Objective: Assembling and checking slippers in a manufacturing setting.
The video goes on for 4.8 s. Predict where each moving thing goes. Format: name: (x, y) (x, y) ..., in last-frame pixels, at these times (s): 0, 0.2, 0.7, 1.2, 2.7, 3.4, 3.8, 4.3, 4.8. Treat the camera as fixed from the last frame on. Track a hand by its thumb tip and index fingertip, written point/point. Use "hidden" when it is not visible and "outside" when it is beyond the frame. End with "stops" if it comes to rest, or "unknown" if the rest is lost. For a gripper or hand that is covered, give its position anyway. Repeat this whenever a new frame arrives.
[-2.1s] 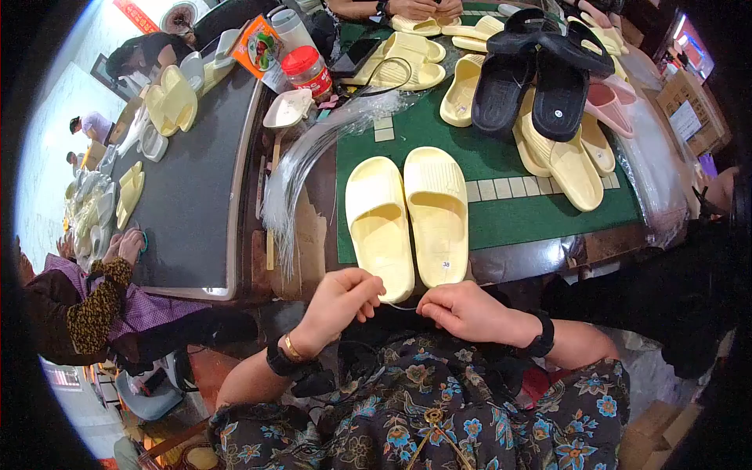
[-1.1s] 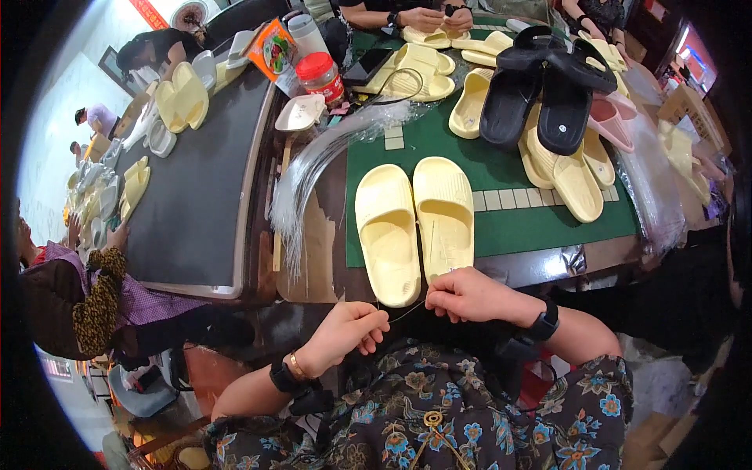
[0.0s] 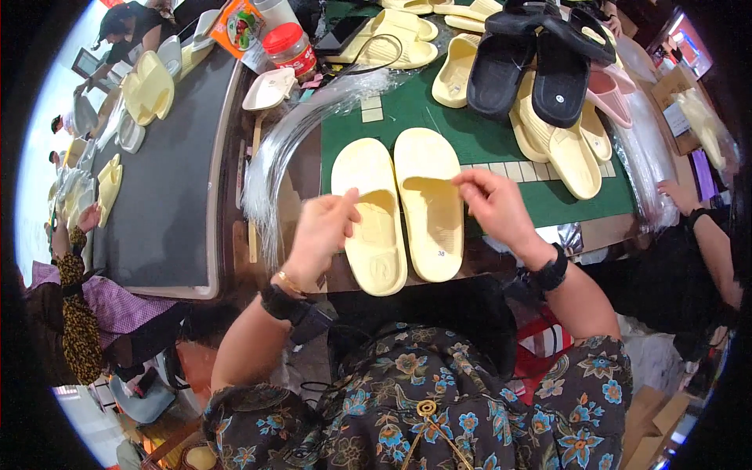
thin clear plastic tie: (405, 188) (435, 118) (421, 129) (387, 125) (388, 143) (391, 142) (392, 145) (394, 135) (404, 135)
left hand: (353, 192)/(356, 221) (324, 156)/(316, 167) (341, 161)/(335, 160) (372, 131)/(378, 135) (379, 139)/(384, 143) (382, 145)/(384, 144) (386, 148)/(386, 147) (370, 138)/(364, 120) outside
right hand: (465, 190)/(456, 184) (462, 138)/(462, 135) (435, 135)/(439, 135) (398, 136)/(395, 134) (399, 145)/(395, 142) (400, 143)/(400, 145) (400, 145)/(400, 146) (402, 138)/(399, 133) (410, 136)/(405, 130)

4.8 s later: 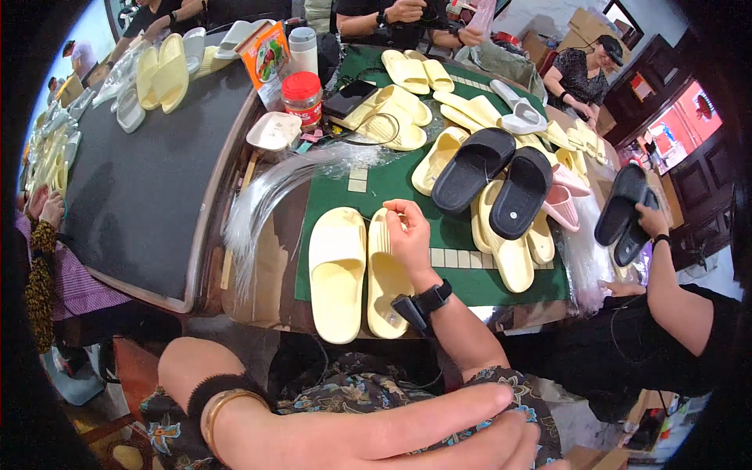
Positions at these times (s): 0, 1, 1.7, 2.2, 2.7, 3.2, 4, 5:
thin clear plastic tie: (385, 211) (386, 270) hidden hidden hidden hidden hidden hidden
left hand: outside/(531, 456) (576, 390)/(583, 321) (421, 211)/(410, 159) (369, 233)/(362, 219) (364, 232)/(360, 220) stops
right hand: (390, 213)/(387, 207) (390, 273)/(384, 271) (364, 259)/(376, 262) (372, 238)/(382, 219) stops

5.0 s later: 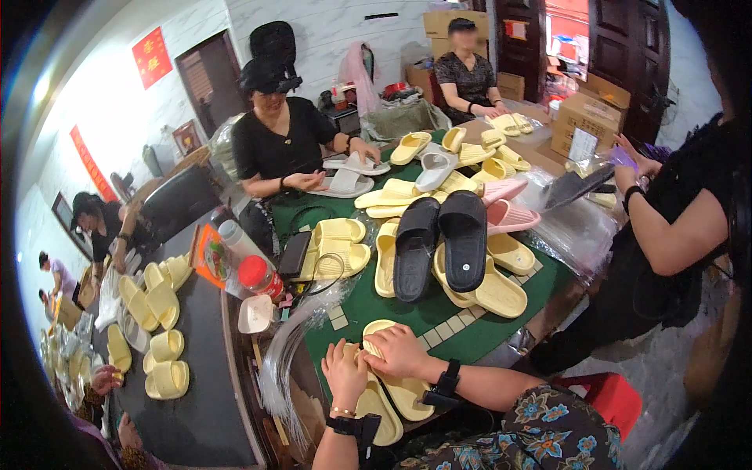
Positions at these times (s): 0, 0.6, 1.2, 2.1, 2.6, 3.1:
yellow slipper (left foot): (378, 411) (378, 411) (366, 390) (437, 232) stops
yellow slipper (right foot): (402, 378) (402, 378) (396, 356) (495, 214) (495, 230) (495, 230)
yellow slipper (left foot): (163, 349) (163, 349) (167, 341) (409, 362) (415, 388) (405, 412)
yellow slipper (right foot): (167, 381) (167, 381) (180, 374) (393, 378) (382, 368) (386, 350)
left hand: (362, 354)/(357, 346) (213, 344)/(197, 336) (174, 367)/(168, 367) (387, 387)/(377, 360) (380, 398)/(370, 383) (386, 396)/(370, 369)
right hand: (368, 356)/(370, 339) (380, 349)/(377, 331) (365, 384)/(385, 375) (434, 290)/(445, 286) (420, 380)/(425, 337) (404, 372)/(396, 357)

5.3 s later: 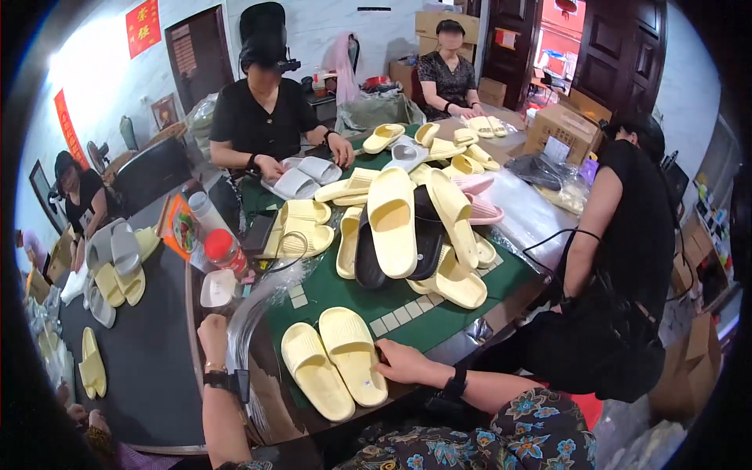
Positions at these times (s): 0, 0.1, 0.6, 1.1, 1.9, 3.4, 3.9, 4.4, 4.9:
thin clear plastic tie: (233, 315) (222, 307) (189, 316) (300, 392) (374, 427) (319, 320) (307, 321) (314, 313) (315, 319)
left hand: (219, 318)/(219, 318) (207, 309)/(211, 311) (158, 311)/(162, 307) (270, 385)/(280, 381) (343, 432)/(347, 442) (279, 328)/(271, 319) (302, 315)/(301, 315) (309, 317)/(310, 314) (308, 319)/(310, 315)
right hand: (376, 365)/(378, 347) (377, 364)/(379, 345) (377, 365)/(381, 348) (338, 403)/(317, 380) (384, 405)/(387, 402) (350, 300)/(349, 292) (316, 326)/(313, 322) (322, 317)/(320, 315) (323, 321)/(322, 319)

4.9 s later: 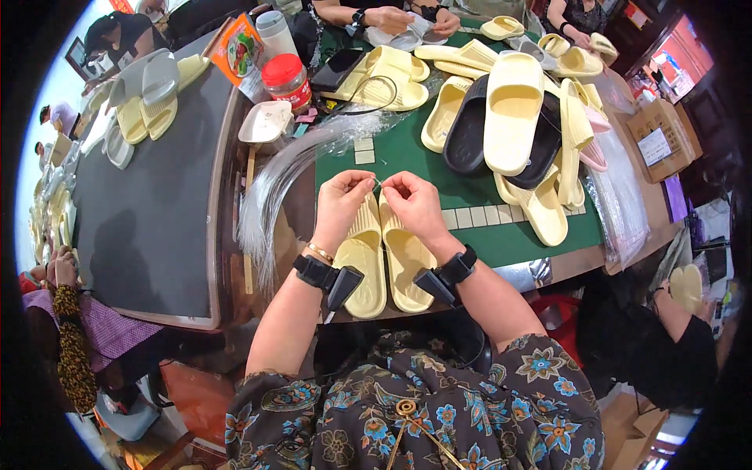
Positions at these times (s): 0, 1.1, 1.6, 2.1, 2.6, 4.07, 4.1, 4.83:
thin clear plastic tie: (378, 183) (374, 188) (381, 190) (396, 188) (370, 191) (376, 190) (376, 191) (363, 189)
left hand: (371, 182)/(373, 178) (369, 189)/(370, 190) (378, 192)/(376, 191) (393, 190)/(390, 188) (363, 186)/(365, 187) (371, 191)/(372, 189) (371, 191)/(372, 189) (358, 190)/(359, 189)
right hand: (388, 189)/(386, 187) (378, 192)/(379, 192) (386, 194)/(385, 194) (400, 192)/(397, 193) (376, 192)/(375, 191) (379, 194)/(378, 195) (379, 194)/(378, 194) (370, 192)/(368, 190)

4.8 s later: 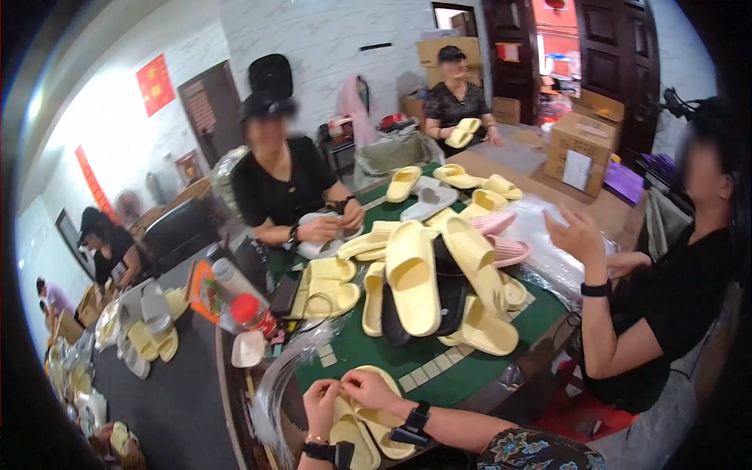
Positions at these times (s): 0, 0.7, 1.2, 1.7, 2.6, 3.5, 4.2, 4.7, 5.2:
yellow slipper (left foot): (353, 437) (353, 437) (353, 437) (353, 437) (352, 423) (449, 255) stops
yellow slipper (right foot): (385, 421) (385, 421) (385, 421) (385, 421) (377, 385) (497, 232) stops
yellow slipper (left foot): hidden hidden (112, 433) (112, 433) (153, 437) outside outside (341, 454) (321, 469)
yellow slipper (right foot): hidden hidden (125, 425) (125, 425) (161, 408) (400, 457) (461, 458) (384, 424) (370, 429)
left hand: (338, 384)/(339, 383) (343, 385)/(342, 383) (307, 372)/(298, 364) (214, 430)/(197, 419) (165, 446)/(166, 444) (267, 431)/(278, 423) (226, 426)/(234, 418) (324, 417)/(300, 399) (338, 441)/(327, 432)
right hand: (346, 384)/(345, 382) (351, 385)/(352, 385) (379, 316)/(382, 282) (447, 304)/(423, 296) (362, 407)/(380, 402) (493, 253)/(504, 225) (465, 399)/(446, 386) (394, 388)/(383, 353) (407, 402)/(395, 377)

